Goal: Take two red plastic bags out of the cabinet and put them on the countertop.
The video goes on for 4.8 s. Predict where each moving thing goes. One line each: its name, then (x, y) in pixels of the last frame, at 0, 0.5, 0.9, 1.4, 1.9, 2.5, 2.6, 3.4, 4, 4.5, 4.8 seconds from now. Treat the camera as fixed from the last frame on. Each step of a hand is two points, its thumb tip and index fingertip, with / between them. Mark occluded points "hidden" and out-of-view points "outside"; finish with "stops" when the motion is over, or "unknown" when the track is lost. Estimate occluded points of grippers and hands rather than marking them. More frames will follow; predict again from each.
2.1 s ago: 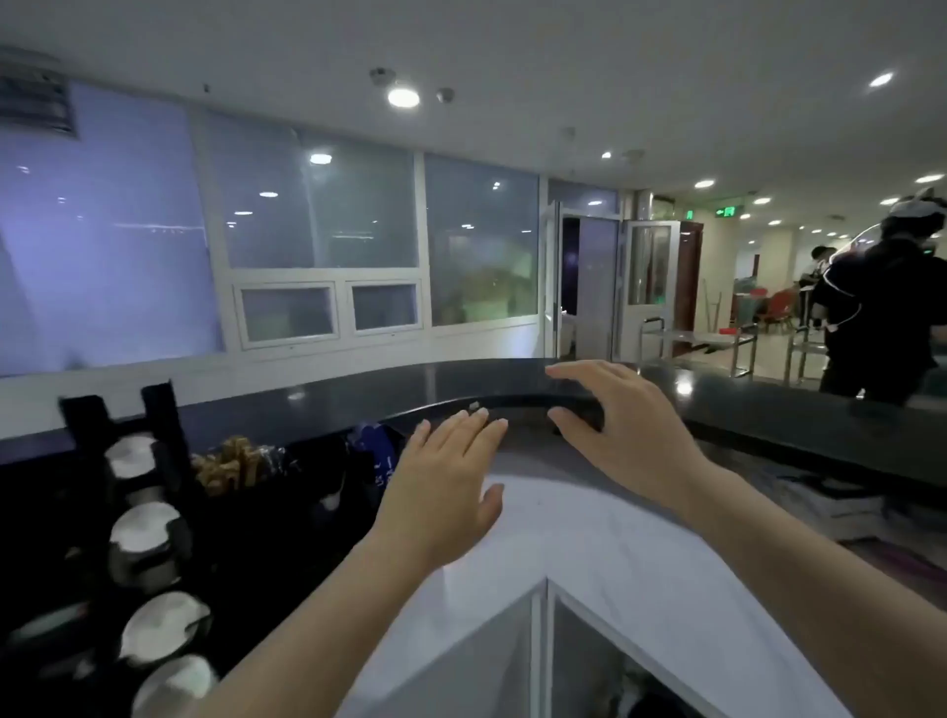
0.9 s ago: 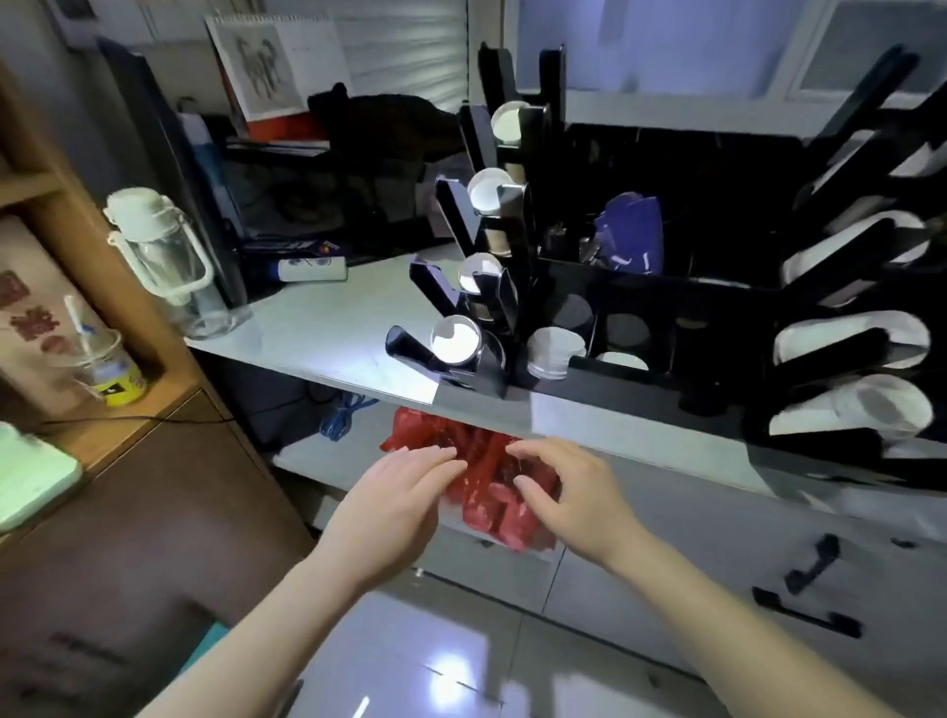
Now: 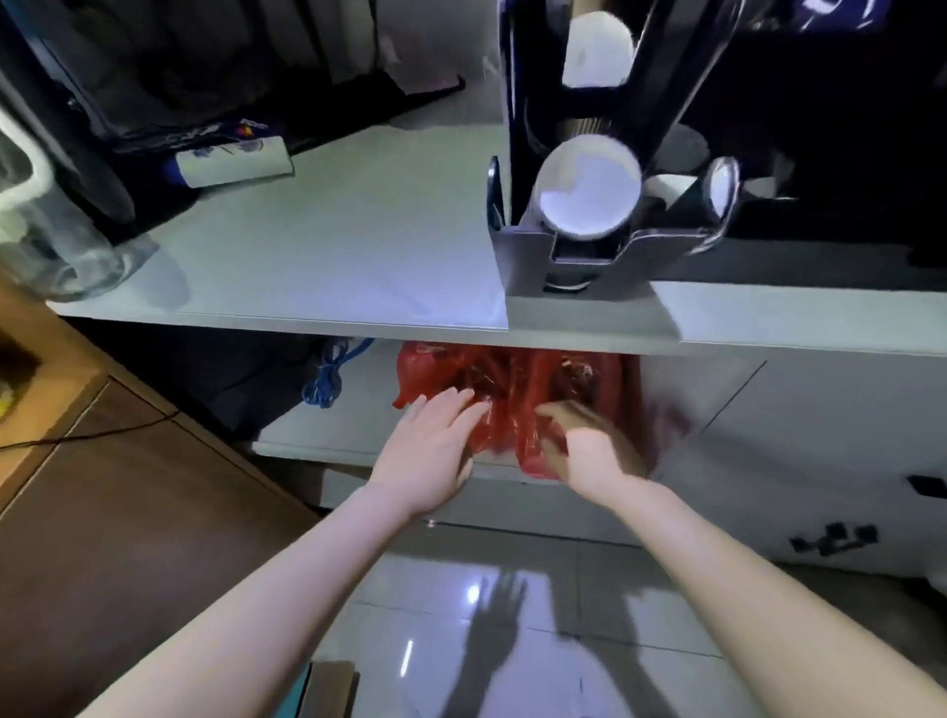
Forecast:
red plastic bag of lids: (451, 379) (451, 379) (450, 380) (455, 397) (424, 466) (626, 583) (749, 582) hidden hidden outside outside
red plastic bag of cups: (574, 400) (574, 400) (571, 403) (589, 416) (563, 459) outside outside hidden hidden hidden hidden
left hand: (467, 447)/(483, 391) (475, 415)/(487, 372) (490, 370)/(484, 332) (473, 403)/(484, 386) (480, 451)/(472, 452) (794, 653)/(802, 637) outside unknown
right hand: (546, 440)/(534, 411) (538, 427)/(532, 402) (541, 373)/(540, 348) (545, 364)/(540, 351) (525, 441)/(540, 430) outside/(886, 693) outside unknown

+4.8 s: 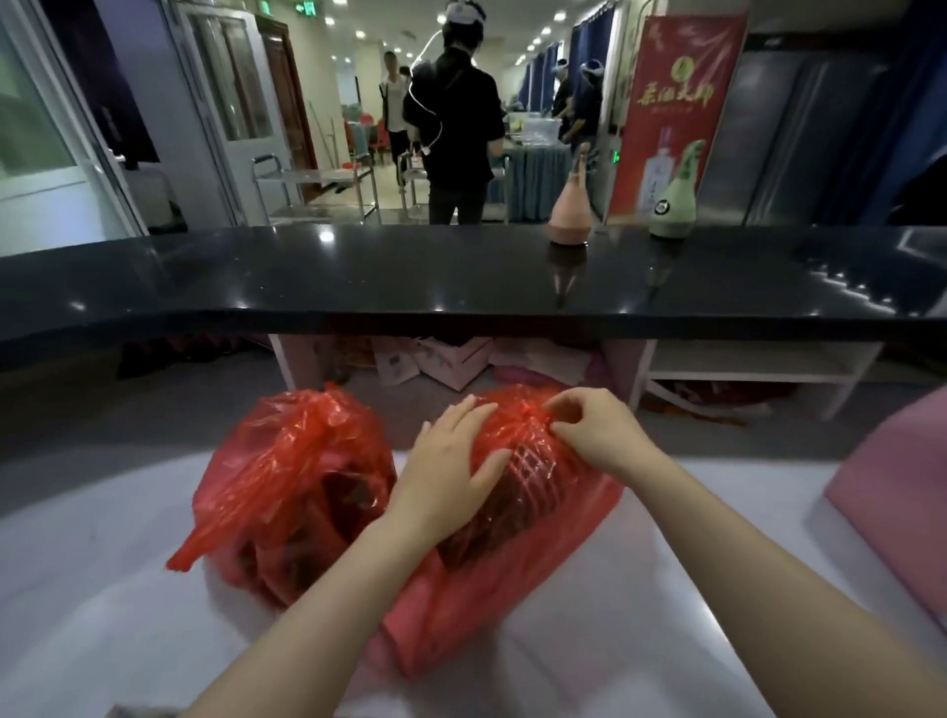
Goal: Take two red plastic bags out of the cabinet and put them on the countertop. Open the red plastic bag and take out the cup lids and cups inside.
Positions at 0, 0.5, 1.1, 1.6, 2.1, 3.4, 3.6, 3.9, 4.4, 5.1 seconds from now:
red plastic bag of cups: (503, 518) (527, 529) (536, 514) (543, 524) (564, 508) (548, 545) (551, 562) (586, 604) (587, 593) (546, 516)
left hand: (506, 446)/(496, 396) (569, 529)/(539, 447) (524, 495)/(522, 452) (555, 454)/(532, 451) (434, 441)/(438, 441) (550, 712)/(517, 659) (478, 655)/(430, 652) outside outside/(419, 595) (466, 573)/(447, 448)
right hand: (552, 426)/(540, 411) (649, 435)/(639, 440) (581, 426)/(596, 416) (595, 445)/(565, 448) (695, 403)/(658, 391) (714, 612)/(659, 567) (749, 644)/(694, 604) (649, 644)/(609, 601) (739, 632)/(713, 583) (625, 527)/(618, 407)

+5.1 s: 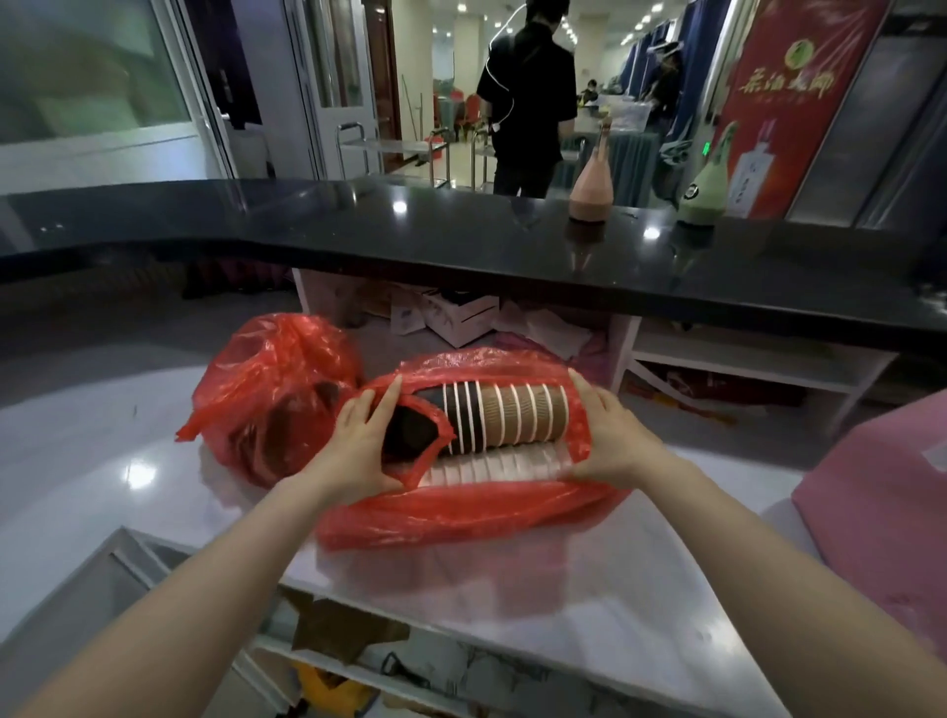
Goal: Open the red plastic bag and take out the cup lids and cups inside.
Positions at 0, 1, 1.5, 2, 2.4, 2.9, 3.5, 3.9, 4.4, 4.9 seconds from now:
red plastic bag of lids: (275, 395) (275, 395) (296, 390) (285, 410) (293, 415) (270, 428) (276, 420) (275, 433) (277, 438) (260, 438)
red plastic bag of cups: (481, 452) (533, 415) (540, 410) stops
left hand: (403, 486)/(396, 372) (460, 404)/(466, 327) (254, 369)/(267, 338) (237, 392)/(235, 342) (171, 364)/(186, 366) (238, 370)/(244, 343) (153, 376)/(171, 337) (182, 408)/(211, 404) (156, 429)/(196, 400) (262, 425)/(286, 407)
right hand: (552, 475)/(570, 367) (530, 368)/(538, 328) (335, 366)/(328, 346) (314, 389)/(290, 385) (386, 352)/(378, 347) (267, 367)/(243, 345) (329, 352)/(306, 308) (323, 360)/(318, 373) (326, 394)/(342, 375) (329, 439)/(305, 438)

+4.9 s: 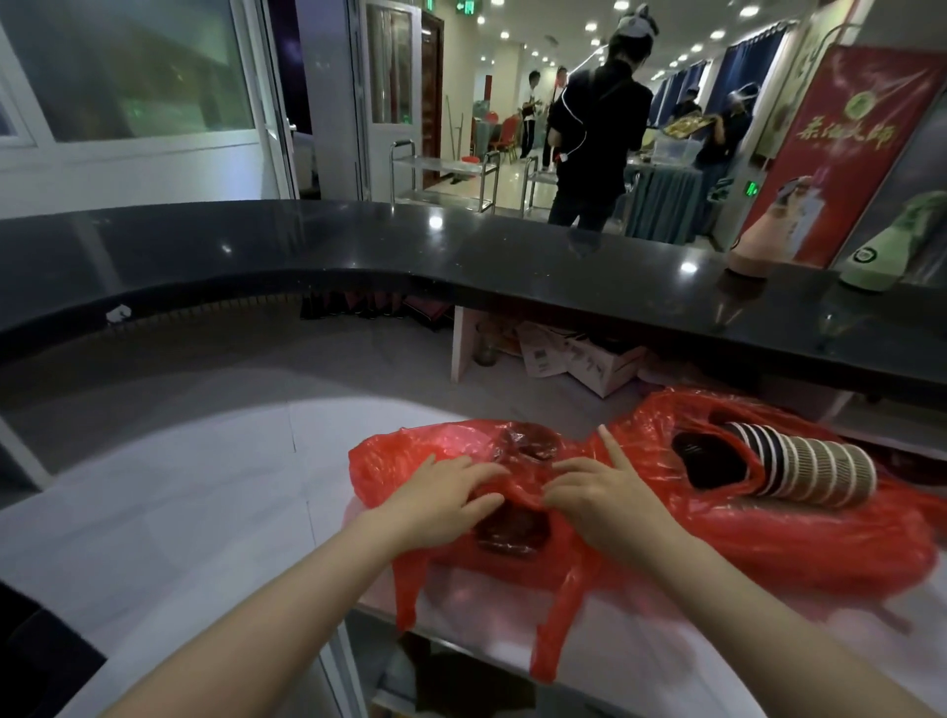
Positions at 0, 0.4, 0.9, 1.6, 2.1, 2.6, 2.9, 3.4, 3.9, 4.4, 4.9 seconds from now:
red plastic bag of lids: (481, 503) (495, 500) (485, 499) (457, 455) (407, 393) (421, 382) (421, 404) (237, 421) stops
tall stack of black cup lids: (515, 503) (515, 503) (515, 503) (515, 503) (515, 503) (515, 503) (515, 503) (417, 357) (413, 384) (415, 398) (378, 319)
left hand: (499, 493)/(508, 470) (473, 478)/(447, 418) (438, 484)/(404, 501) (371, 500)/(365, 406) (375, 427)/(380, 415) (399, 381)/(396, 367) (388, 397)/(382, 392) (395, 406)/(390, 388) (411, 473)/(395, 415) (369, 459)/(398, 421) (349, 390)/(368, 347)
right hand: (568, 513)/(547, 512) (584, 539)/(589, 552) (565, 501)/(592, 531) (505, 451)/(520, 427) (458, 422)/(442, 409) (461, 411)/(451, 369) (455, 430)/(447, 415) (416, 393)/(423, 364) (424, 408)/(438, 387) (436, 436)/(456, 408) (422, 378)/(444, 324)

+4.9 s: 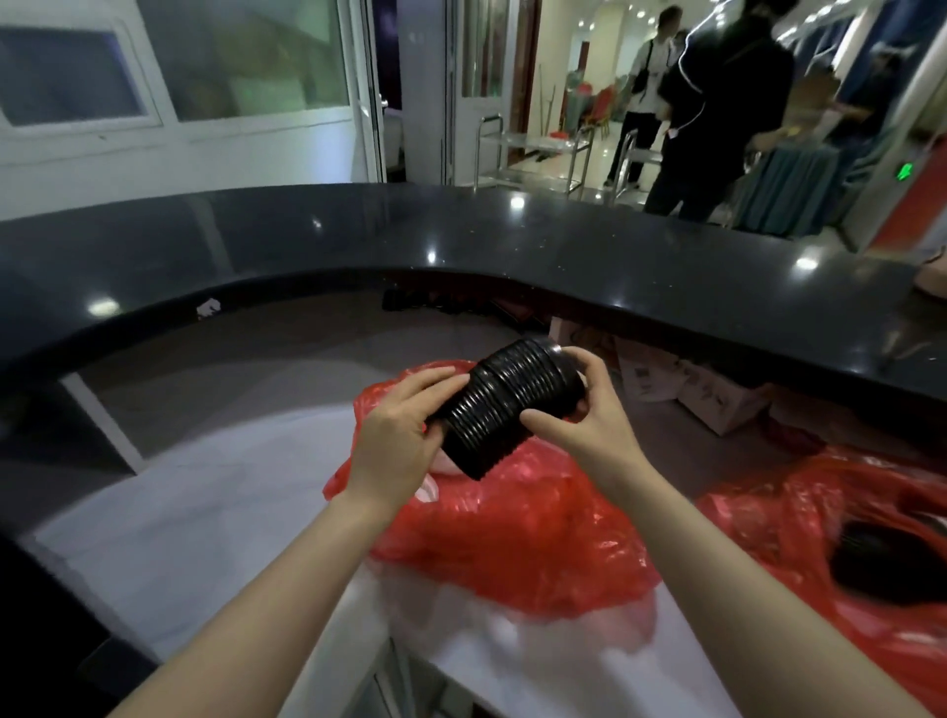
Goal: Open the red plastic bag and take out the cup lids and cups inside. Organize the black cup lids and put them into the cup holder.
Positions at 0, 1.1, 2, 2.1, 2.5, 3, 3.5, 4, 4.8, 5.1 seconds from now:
tall stack of black cup lids: (507, 404) outside outside outside outside outside outside outside outside outside
left hand: (435, 421)/(460, 373) outside outside outside outside outside outside outside outside outside
right hand: (522, 419)/(553, 354) outside outside outside outside outside outside outside outside (95, 707)/(57, 697)

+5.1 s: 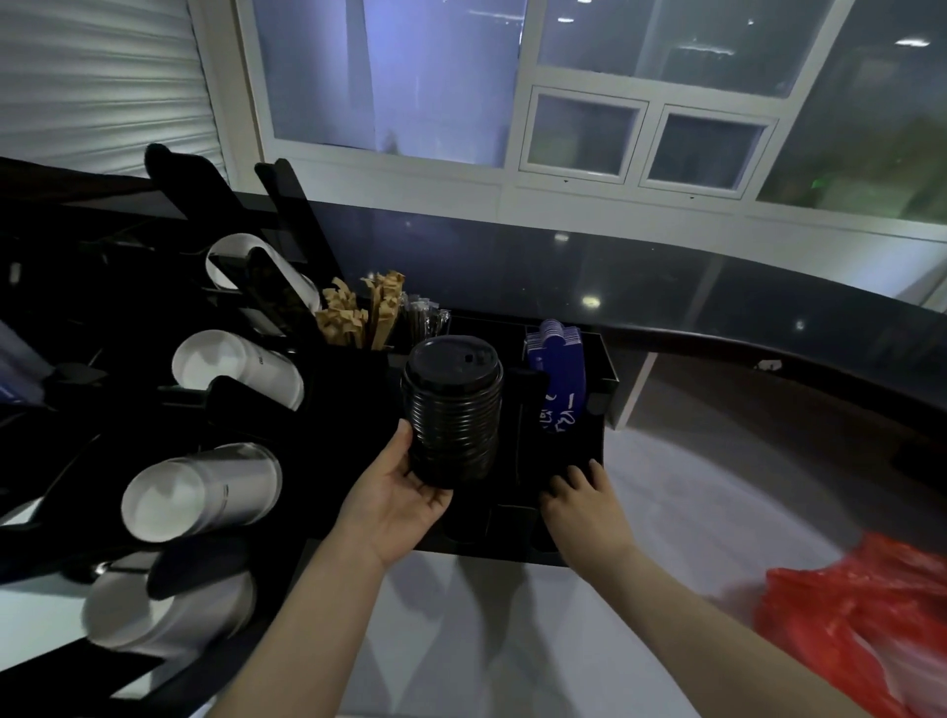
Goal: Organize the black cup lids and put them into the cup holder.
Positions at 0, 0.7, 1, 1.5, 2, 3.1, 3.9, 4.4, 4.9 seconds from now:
small bunch of black cup lids: hidden (578, 456) (584, 461) (596, 474) (562, 479) (554, 473) (574, 449) (591, 452) (569, 478)
right hand: (565, 541)/(557, 517) (617, 423)/(611, 404) (598, 448)/(593, 428) (612, 480)/(632, 472) (563, 466)/(562, 454) (555, 463)/(559, 435) (566, 466)/(580, 428) (577, 464)/(596, 433) (579, 483)/(579, 442)

